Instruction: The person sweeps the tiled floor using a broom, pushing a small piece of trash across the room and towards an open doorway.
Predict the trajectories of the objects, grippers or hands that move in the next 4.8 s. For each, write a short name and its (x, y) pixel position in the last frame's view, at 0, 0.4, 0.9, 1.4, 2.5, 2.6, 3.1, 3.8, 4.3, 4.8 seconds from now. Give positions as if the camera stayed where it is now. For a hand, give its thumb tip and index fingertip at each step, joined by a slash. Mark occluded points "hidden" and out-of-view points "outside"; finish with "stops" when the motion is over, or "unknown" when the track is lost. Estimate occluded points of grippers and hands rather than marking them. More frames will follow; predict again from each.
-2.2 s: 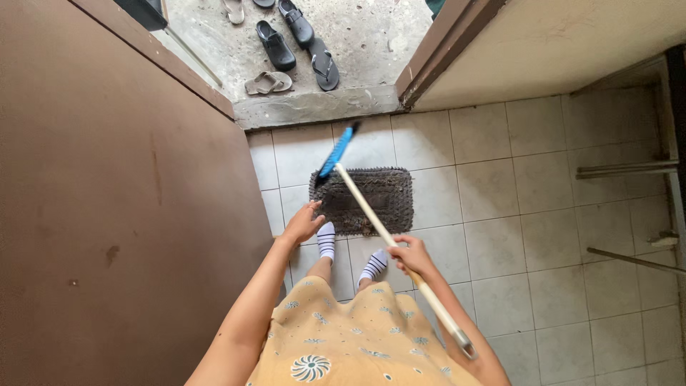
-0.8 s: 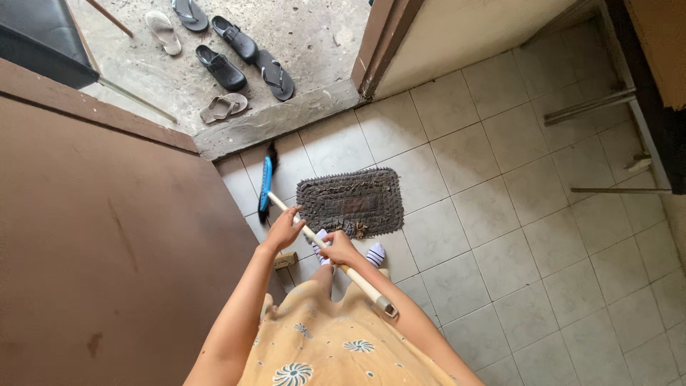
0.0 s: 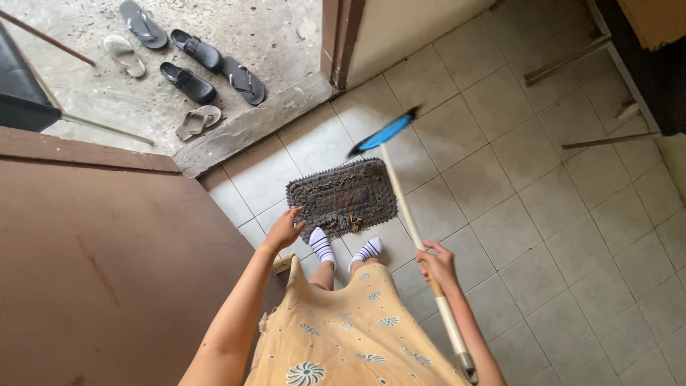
blue broom with cream handle: (412, 227) (438, 242) (464, 248) (515, 291) (534, 283) (530, 270) (440, 119) (558, 214) (506, 103) (575, 220)
left hand: (304, 222)/(300, 207) (337, 224)/(332, 208) (377, 224)/(373, 206) (407, 228)/(405, 211) (400, 214)/(398, 198) (400, 207)/(397, 192) (410, 160)/(406, 146) (445, 145)/(443, 134) (434, 143)/(428, 132) (471, 169)/(465, 155)
right hand: (417, 253)/(420, 244) (446, 264)/(447, 255) (475, 276)/(473, 265) (514, 305)/(514, 301) (528, 289)/(530, 286) (525, 282)/(525, 279) (458, 154)/(450, 155) (556, 251)/(555, 250) (521, 135)/(512, 135) (601, 273)/(592, 269)

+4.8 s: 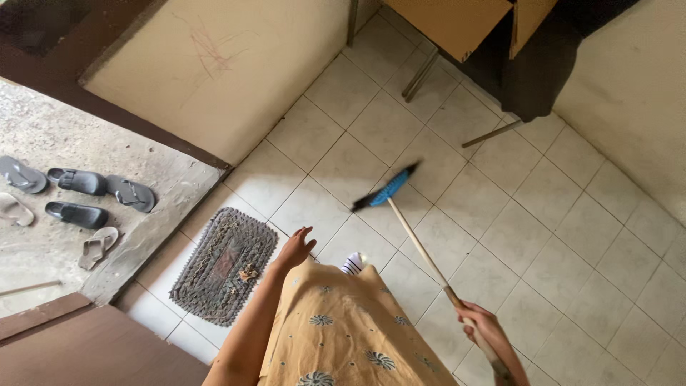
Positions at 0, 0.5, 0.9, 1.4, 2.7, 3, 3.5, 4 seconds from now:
blue broom with cream handle: (428, 257) (420, 236) (343, 187) (473, 277) (363, 128) (362, 120) (370, 121) (378, 93)
left hand: (315, 240)/(311, 225) (322, 246)/(316, 230) (306, 254)/(299, 240) (333, 234)/(328, 218) (322, 186)/(315, 168) (325, 155)/(318, 137) (339, 151)/(333, 136) (338, 154)/(333, 139)
right hand: (458, 311)/(455, 305) (446, 282)/(444, 272) (362, 206)/(361, 207) (501, 321)/(496, 319) (370, 175)/(370, 174) (364, 158)/(364, 158) (365, 157)/(364, 157) (374, 110)/(372, 115)

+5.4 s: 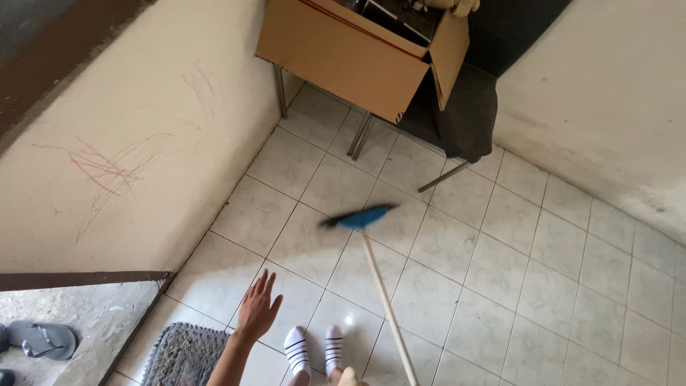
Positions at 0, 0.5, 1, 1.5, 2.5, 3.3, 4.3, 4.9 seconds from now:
blue broom with cream handle: hidden (413, 208) (398, 196) (414, 248) hidden (452, 300) (407, 339) (539, 370)
left hand: (281, 294)/(271, 270) (351, 242)/(346, 223) (349, 268)/(345, 252) (351, 270)/(347, 252) (330, 293)/(325, 270) (350, 313)/(339, 289) (362, 321)/(350, 295) (365, 324)/(353, 297)

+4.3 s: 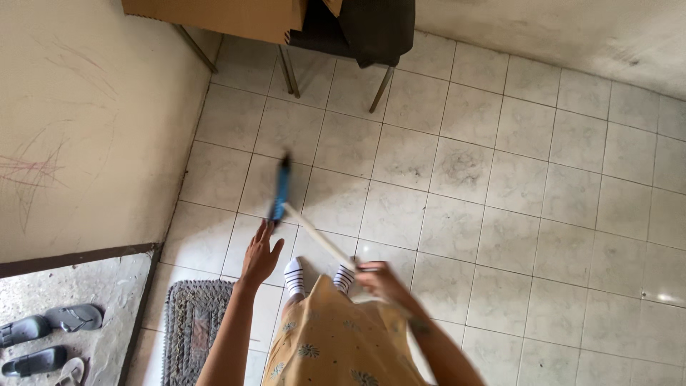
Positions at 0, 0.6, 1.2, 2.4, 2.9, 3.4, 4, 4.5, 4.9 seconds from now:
blue broom with cream handle: (330, 248) (455, 249) (325, 271) outside outside outside outside outside outside
left hand: (282, 241)/(270, 222) (281, 242)/(270, 222) (287, 247)/(275, 226) (270, 369)/(260, 341) (310, 376)/(299, 348) outside/(309, 366) outside/(328, 379) outside/(319, 380) outside/(318, 367)
right hand: (359, 279)/(357, 274) (462, 275)/(463, 271) (350, 289)/(347, 286) outside outside outside outside outside outside

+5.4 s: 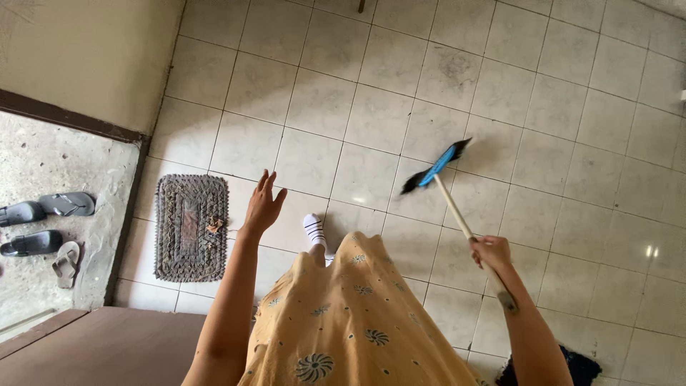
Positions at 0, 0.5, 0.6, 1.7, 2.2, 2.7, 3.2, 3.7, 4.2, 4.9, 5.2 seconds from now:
blue broom with cream handle: (462, 223) (405, 191) (362, 184) (493, 169) (380, 123) (475, 136) (495, 94) (358, 40) (453, 44) (523, 16) outside
left hand: (285, 191)/(272, 172) (282, 167)/(271, 147) (281, 163)/(271, 143) (329, 121)/(316, 103) (333, 101)/(321, 82) (331, 81)/(318, 65) (339, 43)/(328, 27) (326, 29)/(313, 14) (332, 30)/(316, 18) outside outside
right hand: (468, 244)/(469, 244) (411, 222)/(412, 214) (378, 213)/(375, 205) (491, 193)/(492, 189) (398, 144)/(395, 140) (489, 156)/(487, 156) (489, 112)/(491, 112) (374, 56)/(375, 59) (473, 60)/(474, 69) (534, 34)/(532, 38) (469, 5)/(467, 11)

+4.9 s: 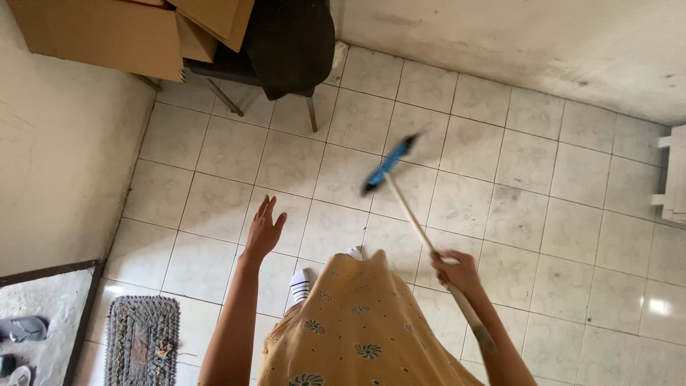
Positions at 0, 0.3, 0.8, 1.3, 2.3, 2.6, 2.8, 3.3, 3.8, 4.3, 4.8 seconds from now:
blue broom with cream handle: (422, 236) (363, 188) (486, 265) (476, 235) (398, 108) (453, 155) (452, 142) (382, 85) (500, 175) (425, 139) (512, 199)
crumpled white paper scrap: (339, 55) (339, 55) (339, 55) (339, 55) (420, 71) (460, 78) (465, 92) (465, 92) (499, 120) (529, 152) (529, 152)
small yellow scrap: hidden hidden hidden hidden hidden hidden (454, 117) (454, 117) (471, 118) (495, 124) (495, 124)
left hand: (285, 214)/(273, 196) (295, 213)/(283, 196) (320, 201)/(310, 184) (325, 193)/(315, 174) (336, 129)/(330, 116) (366, 125)/(362, 111) (372, 125)/(368, 111) (359, 138)/(354, 124) (399, 133)/(395, 116) (399, 135)/(392, 120) (391, 146)/(385, 132)
right hand: (431, 261)/(432, 257) (378, 206)/(378, 209) (499, 287)/(495, 283) (476, 253)/(477, 250) (414, 128)/(413, 134) (462, 184)/(461, 185) (461, 171)/(461, 169) (389, 97)/(388, 100) (504, 189)/(500, 189) (435, 164)/(431, 162) (524, 215)/(518, 215)

